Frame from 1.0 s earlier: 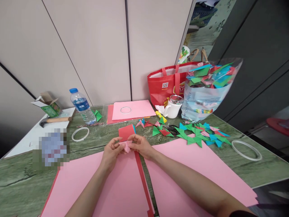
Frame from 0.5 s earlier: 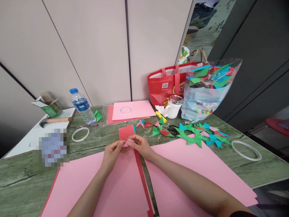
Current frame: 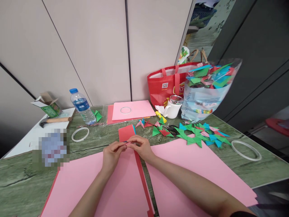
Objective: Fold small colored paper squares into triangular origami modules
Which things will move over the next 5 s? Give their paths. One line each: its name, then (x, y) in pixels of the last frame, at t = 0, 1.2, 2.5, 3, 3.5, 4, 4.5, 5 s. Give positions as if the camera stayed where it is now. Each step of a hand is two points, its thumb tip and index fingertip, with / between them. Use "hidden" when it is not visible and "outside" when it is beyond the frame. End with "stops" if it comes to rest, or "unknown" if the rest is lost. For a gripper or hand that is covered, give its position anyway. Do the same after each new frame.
small pink folded origami module: (127, 145) (126, 145) (126, 145) (139, 126) (149, 131) stops
left hand: (125, 146)/(127, 146) (127, 146)/(127, 148) (126, 145)/(125, 144) (123, 144)/(123, 137) (120, 143)/(121, 136) (121, 144)/(124, 136) (121, 143)/(122, 136) (120, 142)/(115, 135)
right hand: (128, 146)/(127, 143) (128, 146)/(130, 146) (128, 145)/(131, 145) (141, 134)/(140, 131) (134, 144)/(127, 136) (133, 144)/(128, 138) (131, 142)/(127, 142) (134, 139)/(130, 139)

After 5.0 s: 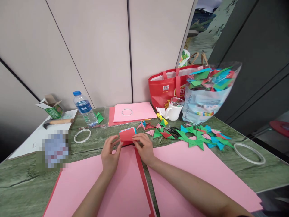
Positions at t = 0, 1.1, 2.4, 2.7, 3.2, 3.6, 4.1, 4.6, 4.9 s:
small red paper square: (128, 136) (127, 143) stops
left hand: (122, 144)/(117, 137) (123, 143)/(123, 137) (125, 145)/(125, 141) stops

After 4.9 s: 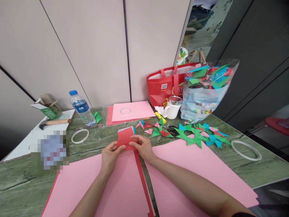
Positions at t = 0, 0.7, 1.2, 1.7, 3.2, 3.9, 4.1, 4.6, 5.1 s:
left hand: (125, 145)/(124, 142) (126, 146)/(124, 143) (127, 149)/(127, 141) (127, 148)/(125, 140) (122, 146)/(120, 139) (126, 150)/(125, 140) (124, 150)/(124, 139) (121, 147)/(120, 132) (122, 144)/(122, 141)
right hand: (130, 143)/(130, 139) (130, 143)/(129, 142) (130, 144)/(128, 142) (127, 150)/(129, 138) (131, 148)/(130, 137) (129, 148)/(128, 141) (129, 147)/(127, 140) (130, 144)/(130, 136) (129, 144)/(131, 142)

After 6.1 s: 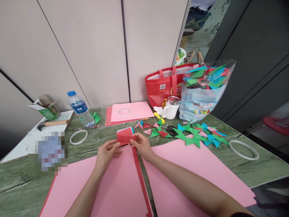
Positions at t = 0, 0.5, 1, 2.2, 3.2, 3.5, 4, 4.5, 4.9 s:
left hand: (121, 143)/(119, 141) (124, 145)/(124, 140) (125, 146)/(126, 142) (120, 145)/(125, 140) (126, 148)/(126, 144) stops
right hand: (131, 141)/(131, 139) (125, 152)/(126, 141) (125, 153)/(125, 139) (127, 146)/(127, 146) (128, 146)/(129, 141) (128, 146)/(127, 141) (128, 145)/(127, 142) (128, 145)/(128, 142) (128, 145)/(130, 140)

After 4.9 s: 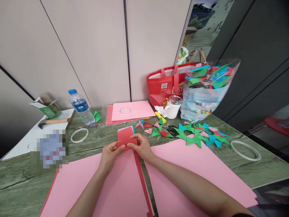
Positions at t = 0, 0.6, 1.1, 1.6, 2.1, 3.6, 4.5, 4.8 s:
right hand: (129, 144)/(131, 139) (130, 142)/(132, 140) (131, 140)/(133, 140) (131, 141)/(133, 139) (131, 141)/(133, 139) (130, 141)/(129, 139) (129, 143)/(129, 145) (129, 143)/(129, 145)

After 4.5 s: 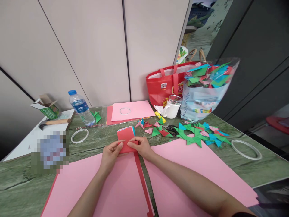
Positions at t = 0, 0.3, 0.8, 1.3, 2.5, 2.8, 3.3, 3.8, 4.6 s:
small red paper square: (126, 145) (126, 145) (125, 146) (125, 146) (123, 144) (121, 142) (125, 143) (126, 140) (123, 143)
left hand: (124, 144)/(125, 140) (126, 146)/(127, 143) (130, 151)/(129, 150) (129, 150)/(128, 149) (125, 147)/(125, 146) (123, 146)/(122, 142) (126, 148)/(126, 144) (123, 149)/(124, 138) (121, 142)/(117, 133)
right hand: (129, 144)/(129, 145) (129, 143)/(129, 145) (128, 145)/(128, 146) (128, 145)/(128, 144) (128, 147)/(130, 140) (130, 145)/(130, 137) (127, 147)/(128, 140) (131, 141)/(132, 140) (126, 154)/(125, 141)

